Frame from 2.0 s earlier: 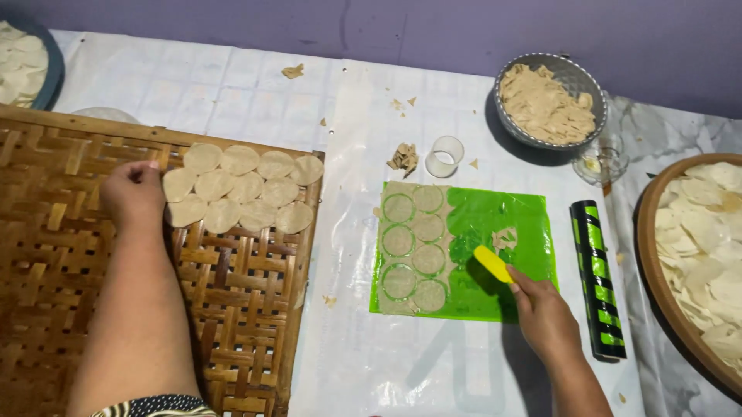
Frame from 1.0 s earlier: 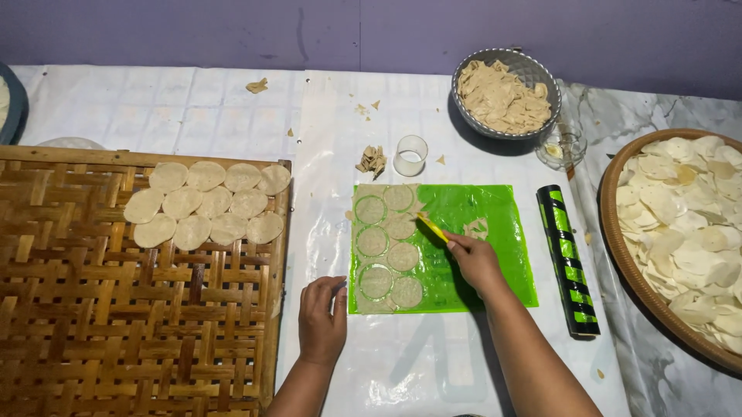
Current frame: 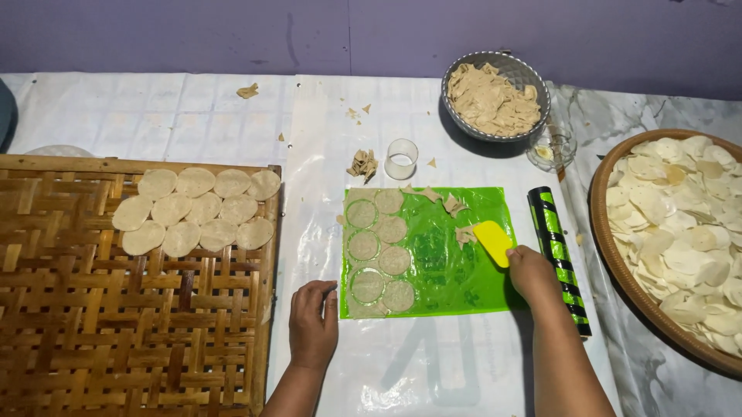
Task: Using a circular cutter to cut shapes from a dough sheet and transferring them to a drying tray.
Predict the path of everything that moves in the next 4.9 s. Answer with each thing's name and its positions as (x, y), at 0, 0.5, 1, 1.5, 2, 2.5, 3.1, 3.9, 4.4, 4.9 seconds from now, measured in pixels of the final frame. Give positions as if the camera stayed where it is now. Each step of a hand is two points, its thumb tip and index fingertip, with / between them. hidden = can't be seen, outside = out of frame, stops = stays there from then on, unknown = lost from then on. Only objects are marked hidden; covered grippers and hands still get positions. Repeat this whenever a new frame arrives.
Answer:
yellow plastic spatula: (495, 244) (426, 249) (408, 229) (422, 239) (429, 243) (430, 244) (426, 243) (365, 260) (455, 224) (480, 242)
round dough disc: (391, 229) (391, 229) (384, 222) (385, 225) (388, 220) (387, 217) (295, 229) (325, 278) (260, 285) (111, 250)
thin forked dough scrap: hidden hidden hidden hidden hidden hidden hidden (335, 303) (426, 243) (466, 249)
left hand: (333, 295)/(335, 285) (333, 296)/(335, 287) (332, 295)/(335, 285) (338, 291)/(339, 282) (386, 225)/(377, 224) (381, 220)/(378, 220) (278, 229)/(271, 209) (310, 278)/(306, 241) (246, 284)/(242, 257) (87, 257)/(72, 235)
right hand: (513, 253)/(512, 263) (442, 265)/(438, 252) (427, 242)/(422, 236) (439, 252)/(435, 240) (448, 269)/(439, 245) (448, 271)/(439, 246) (444, 272)/(439, 247) (343, 304)/(331, 297) (438, 241)/(440, 255) (490, 265)/(491, 255)

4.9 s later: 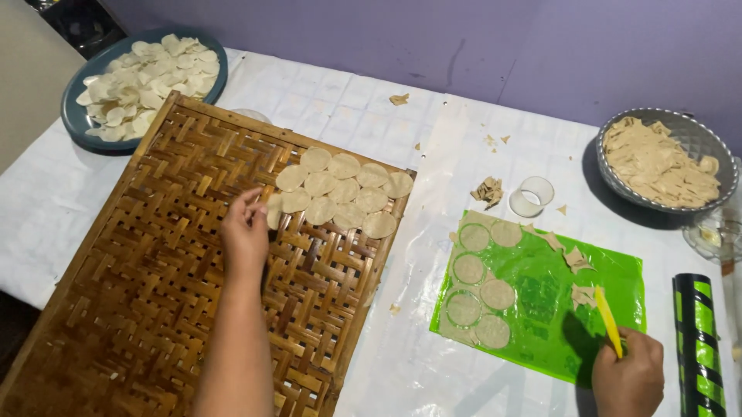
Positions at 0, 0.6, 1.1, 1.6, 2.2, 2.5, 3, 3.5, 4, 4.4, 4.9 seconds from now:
yellow plastic spatula: (606, 317) (578, 345) (567, 300) (539, 277) (529, 247) (504, 283) (471, 300) (484, 304) (512, 308) (556, 340) (523, 323)
round dough disc: (274, 211) (288, 147) (284, 148) (287, 153) stops
round dough disc: (506, 233) (506, 233) (506, 233) (506, 233) (513, 233) (476, 268) (391, 253) (277, 174) (263, 171) stops
thin forked dough scrap: (586, 319) (629, 342) stops
left hand: (262, 212)/(258, 191) (271, 146)/(272, 129) (270, 149)/(273, 148) (306, 165)/(305, 147) (440, 262)/(444, 245) (446, 248)/(473, 270) (387, 253)/(387, 244) (264, 170)/(265, 163) (248, 166)/(250, 162) (293, 183)/(277, 161) (407, 273)/(403, 251)
right hand: (613, 348)/(618, 337) (586, 359)/(587, 352) (547, 331)/(582, 303) (551, 296)/(546, 283) (541, 268)/(539, 253) (519, 305)/(513, 282) (490, 325)/(482, 302) (504, 333)/(498, 309) (530, 339)/(526, 317) (571, 368)/(569, 350) (546, 347)/(527, 326)

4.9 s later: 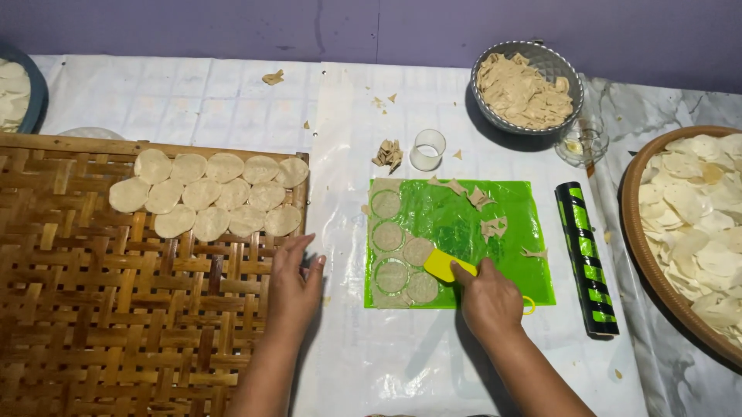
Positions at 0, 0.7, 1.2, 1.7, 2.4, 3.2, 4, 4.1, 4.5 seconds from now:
yellow plastic spatula: (446, 268) (421, 278) (415, 283) (415, 284) (481, 288) (451, 302) (427, 305) (416, 306) (421, 298)
round dough disc: (419, 251) (399, 267) (194, 238) (140, 226) stops
round dough disc: (422, 287) (422, 287) (422, 287) (422, 287) (422, 287) (422, 287) (398, 291) (381, 289) (108, 248)
left hand: (323, 260)/(313, 239) (383, 263)/(397, 270) (190, 246)/(188, 239) (125, 229)/(122, 226) (127, 231)/(96, 222) (355, 280)/(349, 259) (383, 293)/(386, 288) (364, 289)/(369, 282) (98, 254)/(95, 247)
right hand: (469, 282)/(451, 270) (443, 298)/(431, 278) (440, 301)/(428, 285) (440, 301)/(431, 284) (503, 309)/(498, 295) (467, 321)/(463, 303) (453, 324)/(438, 307) (445, 325)/(431, 308) (449, 318)/(438, 301)

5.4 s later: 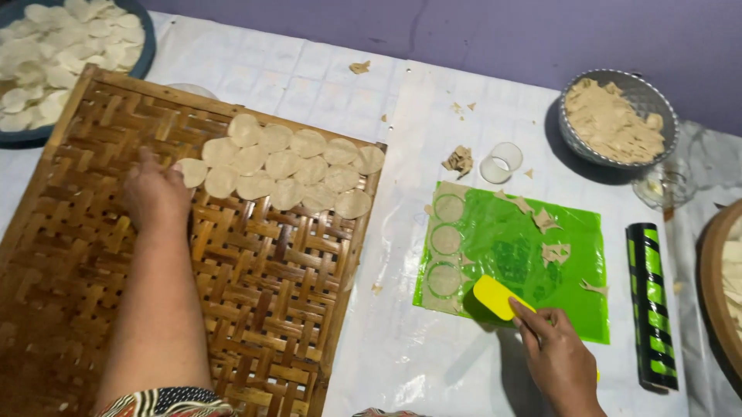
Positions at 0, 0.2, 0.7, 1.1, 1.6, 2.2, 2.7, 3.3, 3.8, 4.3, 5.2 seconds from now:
yellow plastic spatula: (497, 299) (508, 295) (462, 273) (500, 293) (465, 271) (500, 293) (453, 313) (485, 298) (515, 301) stops
long strip of dough trimming: hidden (468, 268) (468, 268) (468, 268) (459, 261) (425, 260) (435, 280) (432, 275) (443, 231) (447, 207) (459, 181)
left hand: (175, 171)/(146, 154) (229, 181)/(201, 151) (433, 281)/(436, 256) (442, 273)/(444, 259) (449, 274)/(448, 258) (408, 264)/(410, 261) (436, 322)/(434, 295) (413, 280)/(420, 260) (428, 237)/(434, 228) (437, 208)/(434, 204) (441, 188)/(452, 166)
right hand: (520, 329)/(514, 308) (530, 318)/(526, 303) (491, 292)/(478, 282) (530, 310)/(512, 299) (491, 296)/(478, 282) (532, 321)/(521, 305) (484, 336)/(477, 318) (520, 331)/(511, 312) (540, 334)/(537, 309) stops

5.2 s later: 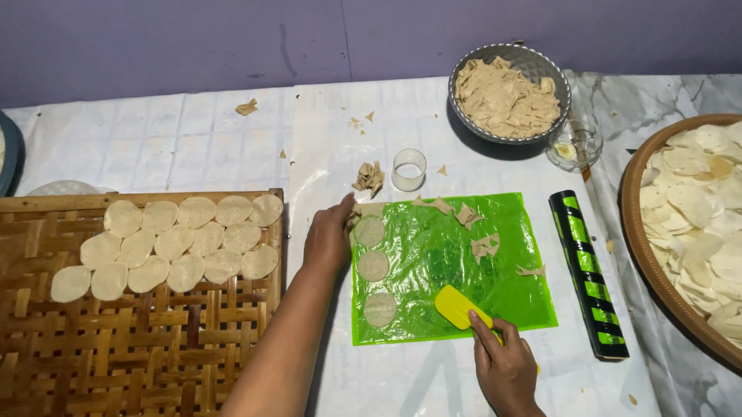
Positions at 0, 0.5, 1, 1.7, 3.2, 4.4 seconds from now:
yellow plastic spatula: (459, 309) (436, 329) (436, 329) (436, 329) (436, 329) (421, 323)
jagged dough scrap: (467, 215) (467, 215) (467, 215) hidden (500, 229) hidden
long strip of dough trimming: (358, 213) (353, 216) (349, 213) (419, 199) (499, 228) (495, 232)
left hand: (346, 223)/(351, 196) (334, 279)/(331, 263) (333, 278)/(330, 265) (339, 278)/(333, 266) (337, 280)/(334, 268) (358, 352)/(363, 334)
right hand: (481, 339)/(473, 314) (379, 264)/(377, 252) (360, 211)/(360, 209) (423, 199)/(429, 185) (499, 239)/(502, 226) (450, 361)/(444, 338)

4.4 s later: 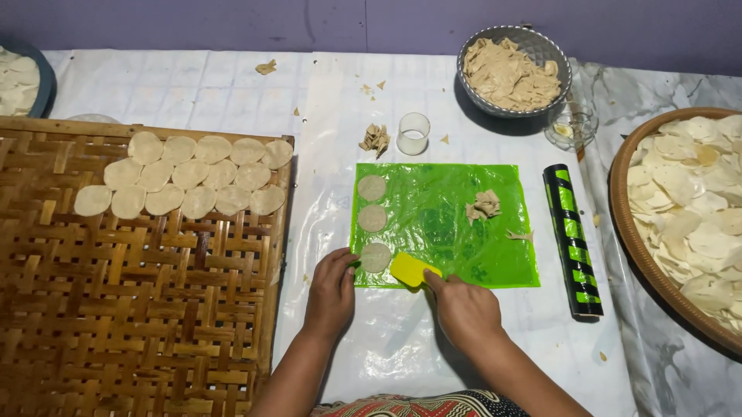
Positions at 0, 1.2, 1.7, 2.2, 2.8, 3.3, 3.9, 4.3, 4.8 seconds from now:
yellow plastic spatula: (413, 271) (397, 264) (378, 264) (393, 267) (400, 266) (413, 242) (405, 227) (374, 234) (372, 231)
round dough disc: (374, 257) (369, 258) (323, 260) (72, 175) (95, 165) stops
round dough disc: (372, 218) (372, 218) (372, 218) (372, 218) (372, 218) (372, 218) (377, 211) (340, 227) (238, 197)
left hand: (351, 274)/(357, 260) (336, 253)/(345, 240) (321, 248)/(324, 248) (60, 184)/(63, 176) (81, 165)/(85, 158) (74, 159)/(15, 139) (268, 209)/(251, 176) (308, 214)/(337, 228) (216, 197)/(219, 190)
right hand: (434, 291)/(431, 273) (421, 282)/(409, 269) (398, 285)/(387, 265) (415, 286)/(400, 267) (417, 282)/(404, 263) (421, 266)/(418, 245) (417, 244)/(410, 229) (389, 250)/(374, 232) (386, 251)/(374, 230)

